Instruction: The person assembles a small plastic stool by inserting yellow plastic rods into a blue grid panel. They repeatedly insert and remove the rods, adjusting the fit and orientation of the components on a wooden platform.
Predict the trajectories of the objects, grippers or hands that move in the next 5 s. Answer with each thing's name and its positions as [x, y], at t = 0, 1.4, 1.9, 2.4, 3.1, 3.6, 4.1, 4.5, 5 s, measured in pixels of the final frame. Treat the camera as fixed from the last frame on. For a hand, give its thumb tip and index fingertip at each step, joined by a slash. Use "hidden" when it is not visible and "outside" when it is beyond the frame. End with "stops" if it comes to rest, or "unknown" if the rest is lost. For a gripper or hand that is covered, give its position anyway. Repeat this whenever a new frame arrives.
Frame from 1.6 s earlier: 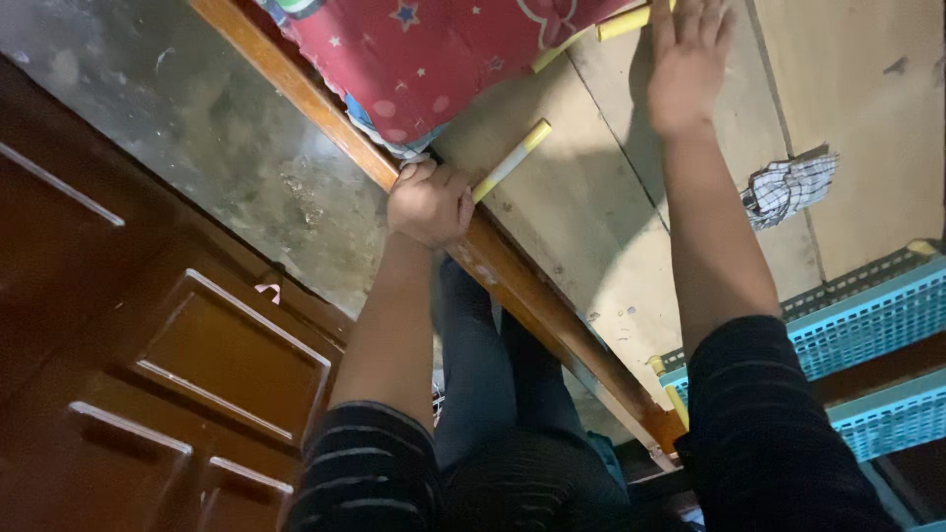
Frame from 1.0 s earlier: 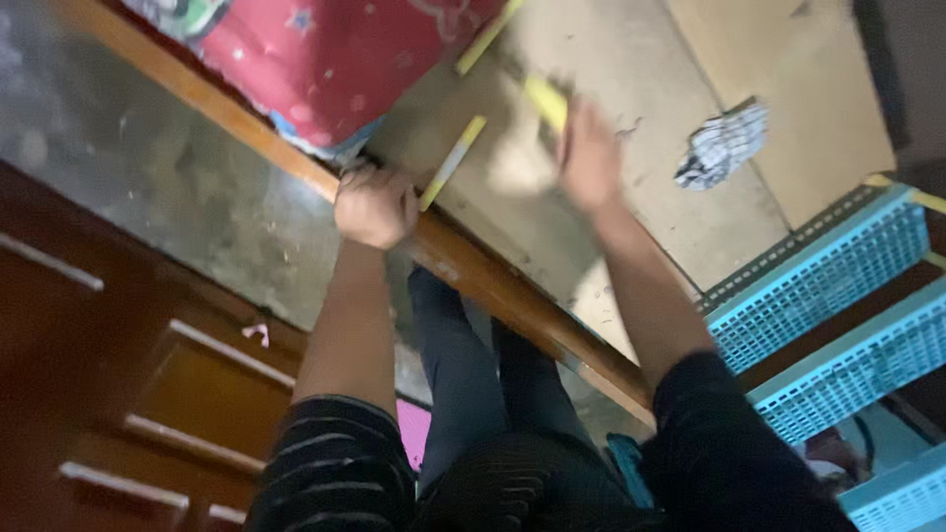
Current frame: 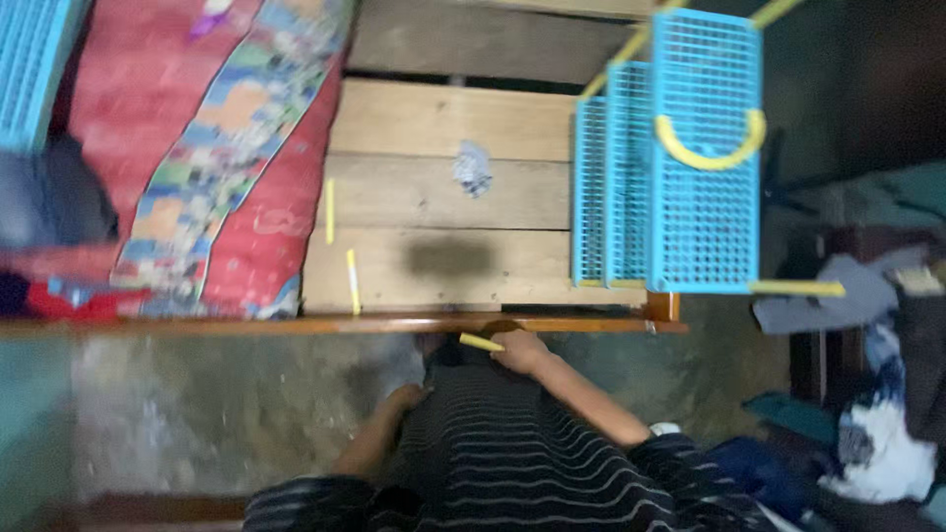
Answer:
yellow plastic rod: [485, 344] [663, 392] [773, 291] [825, 294] [883, 288] [730, 289] [716, 295] [711, 294] [743, 296]
left hand: [453, 382]/[435, 401] [547, 377]/[536, 372] [507, 357]/[491, 357] [453, 385]/[449, 383] [494, 338]/[473, 331] [482, 346]/[463, 335] [472, 343]/[456, 340] [471, 370]/[457, 360] [596, 295]/[591, 273]
right hand: [495, 356]/[498, 350] [671, 400]/[668, 388] [775, 310]/[786, 303] [837, 297]/[847, 302] [914, 295]/[924, 304] [742, 286]/[758, 284] [727, 298]/[740, 297] [707, 294]/[732, 277] [909, 324]/[930, 260]

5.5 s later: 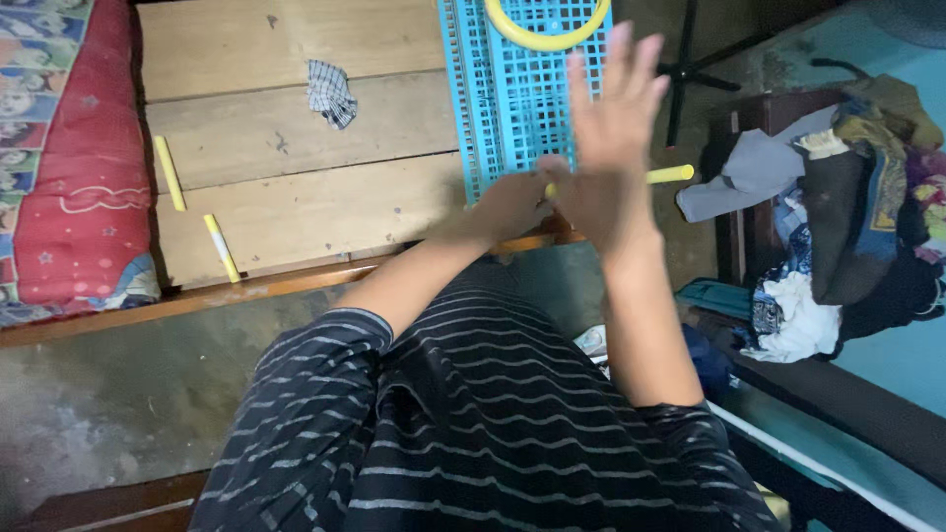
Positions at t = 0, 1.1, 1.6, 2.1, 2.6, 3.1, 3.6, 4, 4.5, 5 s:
yellow plastic rod: [551, 191] [552, 184] [536, 190] [541, 188] [536, 202] [545, 266] [530, 249] [525, 217] [522, 181] [489, 190]
left hand: [550, 204]/[547, 187] [544, 177]/[540, 173] [534, 183]/[528, 184] [539, 183]/[535, 181] [532, 184]/[532, 186] [541, 265]/[524, 279] [534, 242]/[520, 256] [533, 201]/[524, 208] [542, 176]/[525, 181] [542, 176]/[542, 173]
right hand: [543, 144]/[584, 62] [803, 199]/[782, 137] [840, 194]/[823, 178] [752, 94]/[735, 84] [621, 144]/[584, 131] [632, 117]/[579, 132] [637, 105]/[583, 130] [626, 107]/[585, 128] stops

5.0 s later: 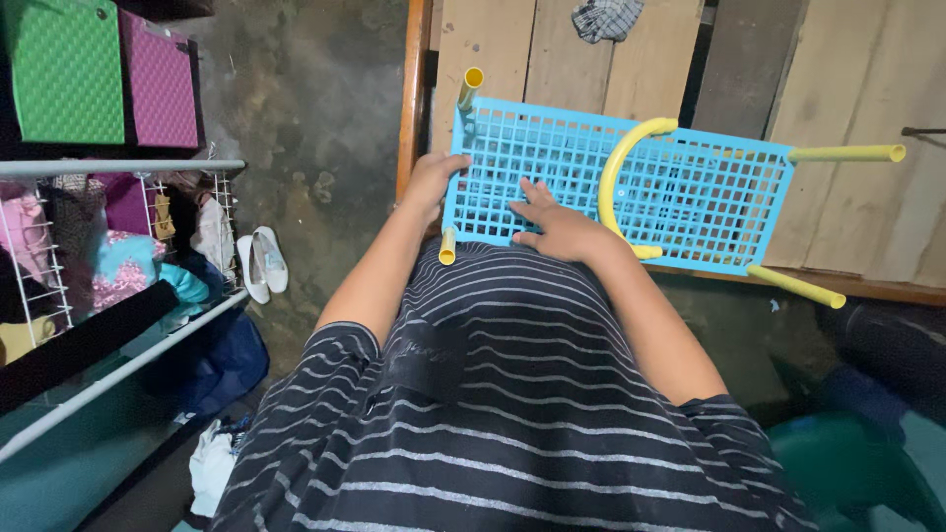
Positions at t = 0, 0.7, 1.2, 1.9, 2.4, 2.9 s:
yellow plastic rod: [469, 90] [472, 88] [473, 87] [482, 91] [455, 93] [424, 96]
left hand: [468, 160]/[470, 166] [498, 91]/[486, 82] [496, 73]/[476, 97] [493, 89]/[496, 85] [478, 122]/[473, 92] [430, 126]/[419, 106]
right hand: [517, 241]/[512, 206] [517, 233]/[512, 198] [504, 115]/[511, 69] [490, 68]/[494, 9] [504, 172]/[511, 118] [503, 173]/[512, 119]

